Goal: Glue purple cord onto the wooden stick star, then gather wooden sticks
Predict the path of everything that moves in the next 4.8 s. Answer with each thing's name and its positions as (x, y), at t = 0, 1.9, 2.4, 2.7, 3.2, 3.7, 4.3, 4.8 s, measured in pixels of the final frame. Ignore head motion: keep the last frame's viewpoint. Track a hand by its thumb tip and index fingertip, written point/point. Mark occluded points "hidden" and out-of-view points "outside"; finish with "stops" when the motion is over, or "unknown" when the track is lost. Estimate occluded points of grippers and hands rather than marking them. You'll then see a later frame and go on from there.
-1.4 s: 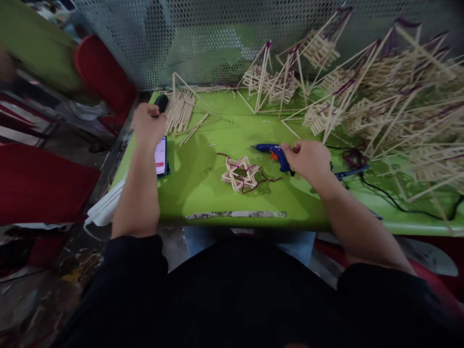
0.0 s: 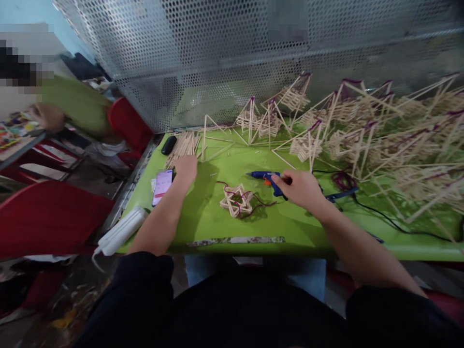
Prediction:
bundle of wooden sticks: (186, 145) (186, 145) (186, 145) (186, 145) (284, 198) (287, 188) (280, 177) (275, 175)
left hand: (199, 165)/(197, 162) (192, 154)/(186, 157) (201, 144)/(195, 141) (199, 138)/(193, 136) (251, 216)/(247, 219) (267, 206)/(266, 216) (267, 205)/(264, 209) (264, 202)/(263, 209)
right hand: (272, 177)/(286, 187) (274, 179)/(289, 189) (275, 179)/(287, 187) (275, 179)/(288, 188) (269, 210)/(257, 193) (285, 180)/(280, 191) (272, 191)/(273, 193) (266, 194)/(270, 199)

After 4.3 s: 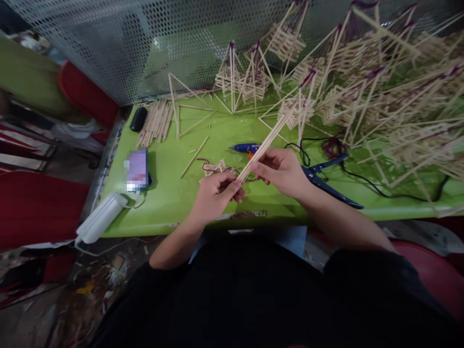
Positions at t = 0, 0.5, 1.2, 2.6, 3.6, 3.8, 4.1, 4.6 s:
bundle of wooden sticks: (262, 150) (258, 148) (239, 134) (282, 138) (274, 146) (280, 150) (289, 137) (289, 139)
left hand: (245, 182)/(243, 187) (242, 180)/(242, 186) (222, 173)/(224, 175) unknown
right hand: (246, 168)/(252, 169) (241, 171)/(250, 175) (243, 174)/(257, 178) (295, 103)/(278, 136) (276, 119)/(273, 149) (281, 116)/(273, 149) (276, 131)/(264, 134) (293, 115)/(283, 147)

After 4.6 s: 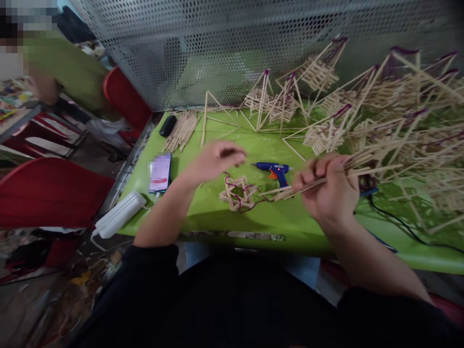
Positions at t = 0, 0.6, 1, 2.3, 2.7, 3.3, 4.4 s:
bundle of wooden sticks: (334, 172) (291, 194) (289, 194) (289, 190) (309, 174) (311, 198) (299, 191)
left hand: (240, 157)/(244, 158) (193, 146)/(191, 141) (190, 145)/(187, 139) (185, 143)/(183, 141) (265, 191)/(261, 193) (202, 140)/(200, 139) (200, 144)/(192, 143)
right hand: (341, 150)/(321, 177) (266, 196)/(277, 209) (265, 192)/(280, 207) (268, 185)/(281, 200) (296, 179)/(284, 173) (299, 194)/(295, 216) (280, 186)/(286, 198)

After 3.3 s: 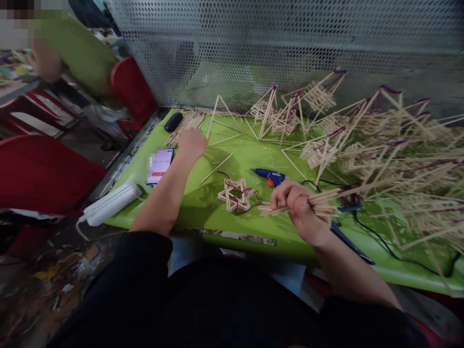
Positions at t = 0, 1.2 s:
bundle of wooden sticks: (308, 202) (298, 196)
left hand: (207, 140)/(204, 138) (204, 144)/(196, 142)
right hand: (299, 198)/(292, 218) (281, 189)/(284, 202)

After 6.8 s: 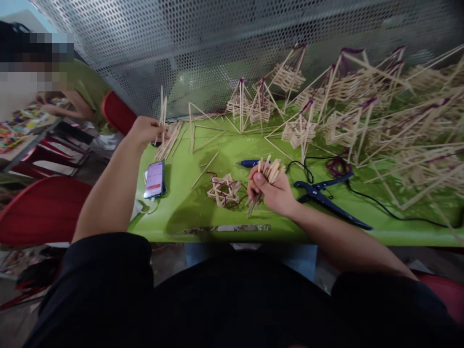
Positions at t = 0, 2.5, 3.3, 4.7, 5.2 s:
bundle of wooden sticks: (265, 180) (265, 188) stops
left hand: (175, 123)/(167, 133) (171, 128)/(169, 133) (250, 216)/(252, 214) (177, 145)/(170, 139) (182, 138)/(176, 133)
right hand: (252, 174)/(252, 181) (238, 199)/(256, 198) (240, 207)/(254, 209) (240, 212)/(247, 198) (239, 210)/(248, 198)

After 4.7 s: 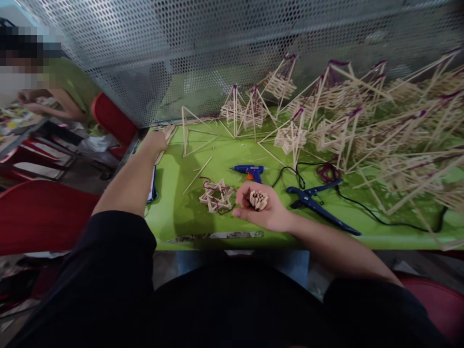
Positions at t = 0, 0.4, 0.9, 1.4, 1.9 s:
bundle of wooden sticks: (257, 200) (257, 199) (257, 198) (255, 204) (252, 216)
right hand: (231, 220)/(239, 205) (230, 218)/(240, 205) (229, 220)/(241, 208) (232, 236)/(233, 209) (226, 234)/(237, 230)

